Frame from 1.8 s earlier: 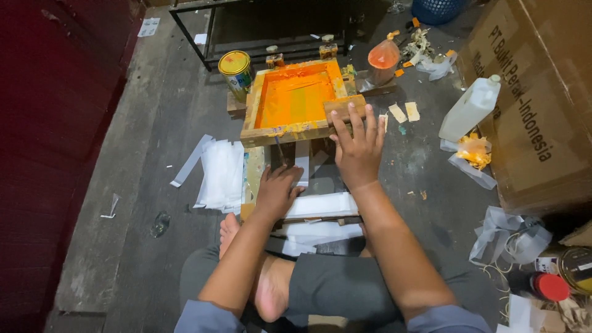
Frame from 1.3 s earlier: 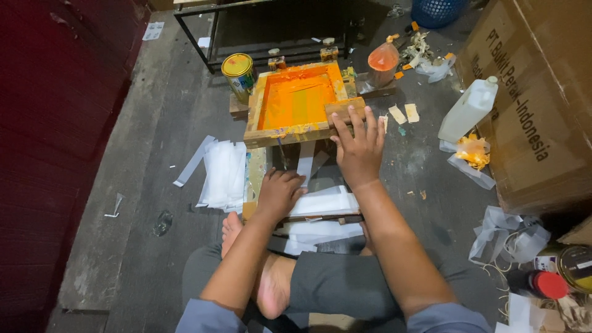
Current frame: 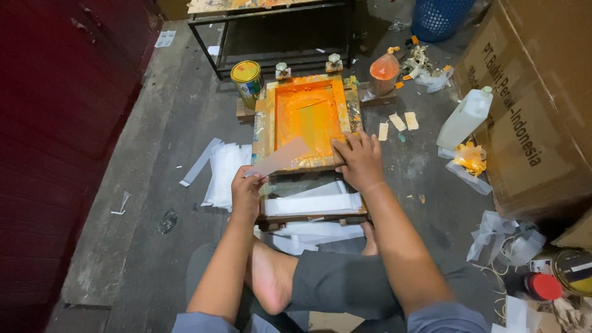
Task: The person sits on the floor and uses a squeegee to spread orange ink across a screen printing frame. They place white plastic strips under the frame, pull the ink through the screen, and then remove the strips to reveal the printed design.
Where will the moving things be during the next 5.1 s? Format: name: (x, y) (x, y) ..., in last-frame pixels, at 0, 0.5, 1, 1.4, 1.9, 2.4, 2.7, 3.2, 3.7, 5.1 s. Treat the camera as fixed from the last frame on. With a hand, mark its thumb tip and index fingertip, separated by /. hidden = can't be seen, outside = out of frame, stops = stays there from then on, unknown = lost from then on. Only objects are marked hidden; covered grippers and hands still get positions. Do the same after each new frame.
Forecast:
translucent white plastic strip: (278, 158) (276, 151) (308, 165) (309, 163) (308, 167) (308, 161) (305, 158) (306, 157) (307, 158) (313, 175)
left hand: (258, 173)/(257, 170) (267, 173)/(263, 170) (285, 183)/(281, 180) (286, 184)/(284, 181) (285, 184)/(283, 182) (278, 175)/(279, 174) (271, 170)/(272, 167) (268, 170)/(274, 161) (269, 176)/(275, 167) (273, 200)/(274, 181)
right hand: (340, 169)/(334, 144) (319, 174)/(324, 136) (288, 186)/(295, 179) (304, 171)/(312, 159) (334, 146)/(335, 142) (340, 143)/(339, 137) (341, 146)/(338, 140) (342, 148)/(339, 142) (341, 154)/(340, 148) (358, 169)/(362, 161)

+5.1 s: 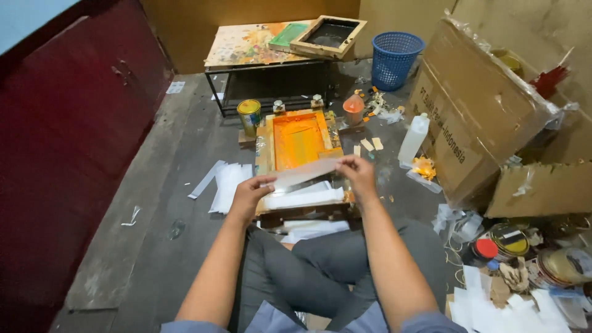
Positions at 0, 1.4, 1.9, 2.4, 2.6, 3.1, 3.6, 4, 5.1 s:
translucent white plastic strip: (302, 173) (229, 187) (236, 194) (244, 188) stops
translucent white plastic strip: hidden hidden hidden hidden hidden (303, 205) (303, 205) (304, 204) (296, 177)
left hand: (273, 190)/(273, 178) (232, 195)/(220, 199) (239, 201)/(226, 210) (236, 191)/(214, 195) (252, 181)/(241, 171) (297, 218)/(292, 199) (294, 216)/(291, 202) (293, 215)/(291, 203) (273, 171)/(271, 170)
right hand: (335, 166)/(338, 161) (235, 172)/(232, 171) (232, 181)/(230, 178) (248, 169)/(242, 159) (299, 169)/(294, 162) (315, 215)/(309, 195) (315, 216)/(313, 196) (316, 210)/(314, 194) (321, 187)/(321, 180)

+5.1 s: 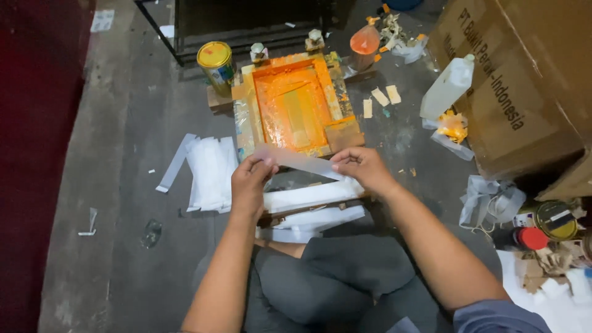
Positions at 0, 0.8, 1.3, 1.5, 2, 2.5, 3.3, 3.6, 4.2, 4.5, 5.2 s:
wooden screen printing frame with orange ink: (293, 106) (293, 106) (293, 106) (293, 106) (293, 106) (293, 106) (286, 87) (283, 79) (284, 78) (284, 78) (285, 101)
wooden squeegee: (344, 133) (344, 133) (344, 133) (344, 133) (344, 133) (343, 130) (340, 82) (336, 70) (336, 67) (336, 68) (339, 112)
translucent white plastic strip: (301, 162) (328, 154) (338, 160) (344, 165) (339, 165) (320, 171) (295, 163) (296, 143) (297, 137) (297, 137) (295, 157)
left hand: (270, 160)/(266, 156) (322, 192)/(315, 166) (331, 210)/(327, 202) (331, 202)/(331, 197) (318, 197)/(321, 184) (304, 188)/(311, 178) (286, 180)/(296, 169) (301, 171)/(299, 155) (318, 178)/(308, 162) (320, 175)/(310, 158) (238, 137)/(236, 131)
right hand: (335, 170)/(333, 159) (325, 170)/(327, 166) (341, 151)/(338, 145) (344, 146)/(337, 140) (343, 151)/(347, 135) (342, 162)/(335, 133) (331, 109)/(332, 80) (326, 96)/(333, 64) (328, 94)/(334, 62) (328, 94)/(333, 62) (339, 141)/(327, 103)

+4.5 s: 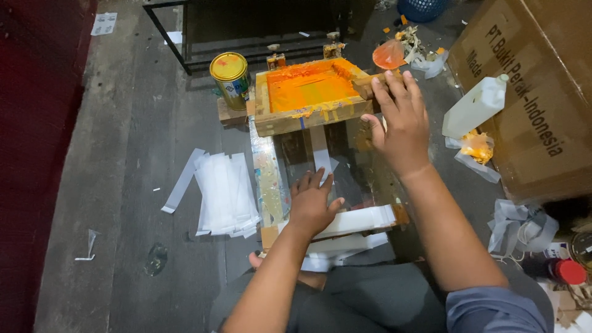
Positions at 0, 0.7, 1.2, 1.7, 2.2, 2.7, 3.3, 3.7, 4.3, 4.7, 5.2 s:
wooden screen printing frame with orange ink: (310, 93) (308, 117) (312, 123) (314, 127) (310, 125) stops
wooden squeegee: (373, 86) (362, 135) (358, 153) (358, 158) (349, 145) (311, 121) (313, 145) (312, 161) (309, 127) (315, 151) (311, 142)
translucent white plastic strip: (320, 155) (319, 178) hidden hidden hidden hidden hidden hidden hidden hidden hidden
left hand: (343, 198)/(330, 177) (262, 157)/(255, 147) (277, 158)/(267, 158) (291, 161)/(272, 164) (299, 179)/(273, 160) stops
right hand: (362, 114)/(372, 80) (368, 163)/(358, 123) (363, 177)/(354, 137) (363, 185)/(353, 143) (362, 154)/(346, 138) (320, 126)/(311, 125) (323, 152)/(312, 140) (325, 164)/(316, 166) (319, 135)/(303, 116) (324, 162)/(309, 139) (316, 147)/(313, 149)

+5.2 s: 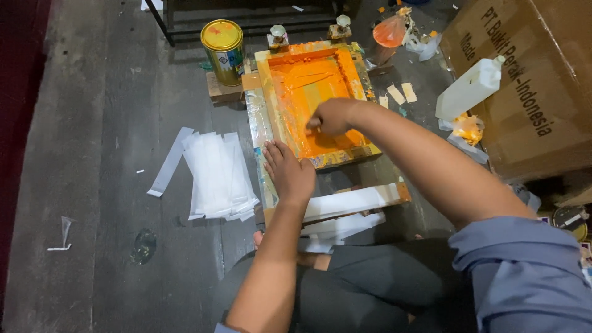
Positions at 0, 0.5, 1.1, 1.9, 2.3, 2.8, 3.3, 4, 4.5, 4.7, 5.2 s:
wooden squeegee: (327, 123) (322, 108) (336, 150) (323, 118) (334, 153) (316, 99) (329, 151) (313, 106) (332, 152) (321, 122) (333, 151)
right hand: (324, 128)/(318, 131) (323, 118)/(310, 97) (338, 156)/(335, 153) (321, 131)/(312, 111) (337, 161)/(326, 152) (317, 108)/(302, 95) (331, 160)/(316, 148) (313, 113)/(299, 98) (333, 162)/(318, 153) (327, 127)/(306, 123) (329, 159)/(321, 154)

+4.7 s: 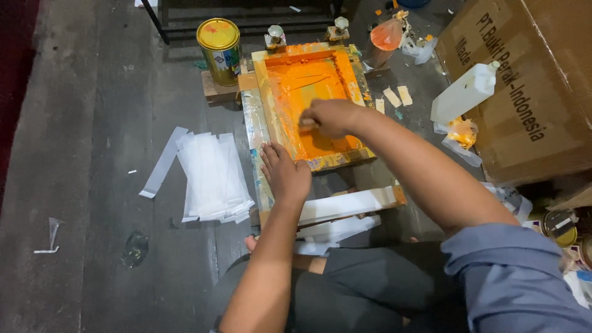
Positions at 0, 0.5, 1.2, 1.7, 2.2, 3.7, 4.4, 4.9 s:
wooden screen printing frame with orange ink: (310, 107) (312, 106) (320, 107) (322, 105) (321, 103) (336, 95) stops
wooden squeegee: (319, 122) (331, 151) (376, 140) (372, 141) (370, 139) (394, 112) (394, 108) (393, 114)
translucent white plastic strip: hidden hidden hidden hidden hidden (331, 158) (327, 161) (346, 165)
left hand: (298, 163)/(273, 143) (300, 162)/(275, 142) (295, 162)/(274, 139) (291, 166)/(275, 140) (293, 166)/(277, 139) (317, 181)/(318, 174) (329, 188)/(328, 170) (332, 188)/(339, 182)
right hand: (325, 127)/(304, 122) (326, 159)/(319, 154) (375, 157)/(360, 132) (363, 164)/(353, 139) (363, 158)/(354, 139) (372, 140)/(376, 123) stops

